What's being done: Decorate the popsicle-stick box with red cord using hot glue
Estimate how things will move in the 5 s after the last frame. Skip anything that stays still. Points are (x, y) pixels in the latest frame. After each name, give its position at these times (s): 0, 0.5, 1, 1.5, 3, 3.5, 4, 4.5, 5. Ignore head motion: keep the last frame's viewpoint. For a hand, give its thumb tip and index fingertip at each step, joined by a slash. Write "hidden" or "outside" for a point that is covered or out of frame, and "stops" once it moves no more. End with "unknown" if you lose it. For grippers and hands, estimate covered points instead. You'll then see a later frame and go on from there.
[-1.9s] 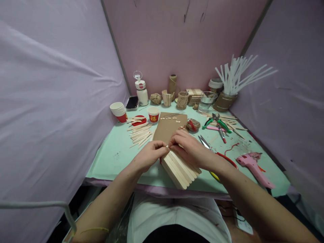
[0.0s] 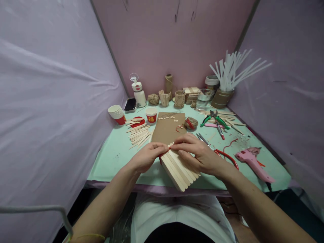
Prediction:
popsicle-stick box: (179, 168) (179, 168) (179, 168) (179, 167) (180, 165) (183, 159) (182, 158) (178, 159) (179, 160)
pink hot glue gun: (252, 163) (252, 163) (252, 163) (252, 163) (250, 159) (251, 157) (253, 160) (210, 161) (207, 159)
left hand: (171, 148)/(170, 153) (164, 156)/(168, 156) (164, 155)/(166, 157) (164, 155)/(168, 156) (168, 156)/(168, 158) (173, 162)/(172, 157) (165, 172)/(172, 131) (167, 168)/(167, 143) (168, 166)/(174, 138)
right hand: (180, 151)/(169, 150) (180, 151)/(169, 149) (180, 153)/(168, 151) (180, 153)/(168, 151) (241, 164)/(247, 162) (250, 159)/(255, 163) (257, 175)/(237, 167) (215, 165)/(208, 169) (211, 167)/(205, 174)

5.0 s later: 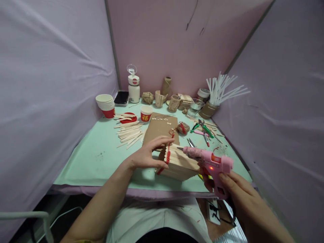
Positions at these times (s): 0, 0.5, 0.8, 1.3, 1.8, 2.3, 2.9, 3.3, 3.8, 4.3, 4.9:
pink hot glue gun: (211, 165) (202, 159) (201, 159) (201, 159) (201, 160) (204, 166) (203, 168) (245, 163) (222, 163) (225, 167) (225, 167)
right hand: (216, 172)/(205, 179) (206, 165)/(203, 180) (204, 164)/(205, 180) (203, 164)/(198, 176) (205, 166)/(199, 176) (207, 173)/(202, 184) (208, 173)/(198, 175) (242, 172)/(229, 174) (222, 166)/(227, 166) (176, 142)/(174, 138) (175, 147)/(172, 151)

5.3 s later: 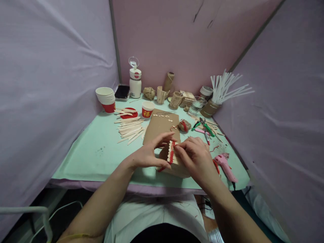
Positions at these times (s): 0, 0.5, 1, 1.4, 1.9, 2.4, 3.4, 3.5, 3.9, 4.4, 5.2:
left hand: (169, 170)/(174, 133) (171, 170)/(176, 141) (170, 170)/(176, 141) (171, 170)/(177, 144) (170, 169)/(177, 146) (170, 151)/(172, 146) (171, 148)/(173, 149) (170, 148)/(173, 149) (172, 146)/(173, 148) stops
right hand: (176, 147)/(175, 152) (174, 150)/(173, 151) (176, 153)/(173, 151) (180, 153)/(176, 152) (185, 150)/(178, 149) (176, 147)/(174, 149) (175, 147)/(175, 148) (175, 146)/(175, 147) (175, 144)/(175, 148) stops

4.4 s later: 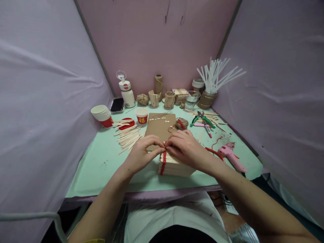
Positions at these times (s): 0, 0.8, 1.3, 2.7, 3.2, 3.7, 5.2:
popsicle-stick box: (176, 162) (177, 162) (177, 162) (180, 160) (187, 162) (188, 159) (182, 141)
red cord trim: (165, 157) (164, 157) (164, 157) (164, 158) (169, 154) (174, 144) (178, 133)
left hand: (165, 149)/(165, 149) (164, 148)/(166, 150) (165, 149)/(167, 150) (171, 150)/(161, 160) (175, 154)/(170, 166) (180, 159)/(171, 161) (176, 146)/(171, 153)
right hand: (166, 146)/(168, 149) (167, 146)/(168, 150) (169, 147)/(169, 150) (196, 160)/(194, 152) (189, 173)/(198, 149) (198, 167)/(207, 150) (186, 169)/(186, 160)

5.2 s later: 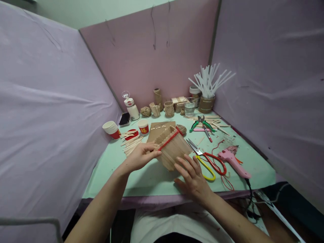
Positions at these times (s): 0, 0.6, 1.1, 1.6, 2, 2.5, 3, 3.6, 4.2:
popsicle-stick box: (173, 147) (168, 147) (168, 147) (167, 146) (166, 146) (165, 146) (165, 142) stops
red cord trim: (169, 140) (169, 150) (163, 155) (163, 152) (157, 147) (155, 145) (167, 142) stops
left hand: (163, 152)/(161, 159) (163, 166)/(154, 137) (167, 166)/(160, 140) (167, 163)/(159, 140) (166, 162)/(159, 143) (165, 161)/(159, 144) (164, 156)/(154, 141) (150, 146)/(144, 137) (145, 147)/(146, 143)
right hand: (178, 174)/(175, 165) (183, 158)/(183, 146) (164, 153)/(167, 155) (161, 156)/(161, 152) (154, 152)/(159, 157) (151, 149)/(157, 155) (176, 147)/(181, 142) (205, 150)/(207, 145) (182, 168)/(177, 166)

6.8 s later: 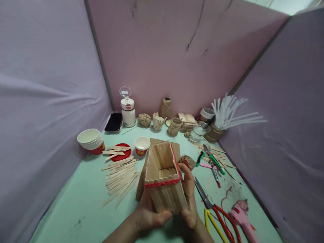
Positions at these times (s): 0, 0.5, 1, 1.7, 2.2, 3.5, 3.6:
popsicle-stick box: (165, 177) (187, 229) (163, 201) (166, 227) (179, 205) (167, 171) (167, 173)
red cord trim: (163, 183) outside (160, 205) (166, 184) (177, 175) (166, 156) (166, 157)
left hand: (170, 216)/(172, 183) outside/(172, 207) (161, 218)/(143, 182) (162, 193)/(183, 211) (157, 188)/(170, 194) (150, 156)/(155, 151) (151, 156)/(156, 151)
right hand: (187, 215)/(182, 166) outside/(200, 203) outside/(190, 212) (215, 216)/(186, 183) (201, 185)/(187, 172) (179, 165)/(175, 160) (179, 166)/(175, 161)

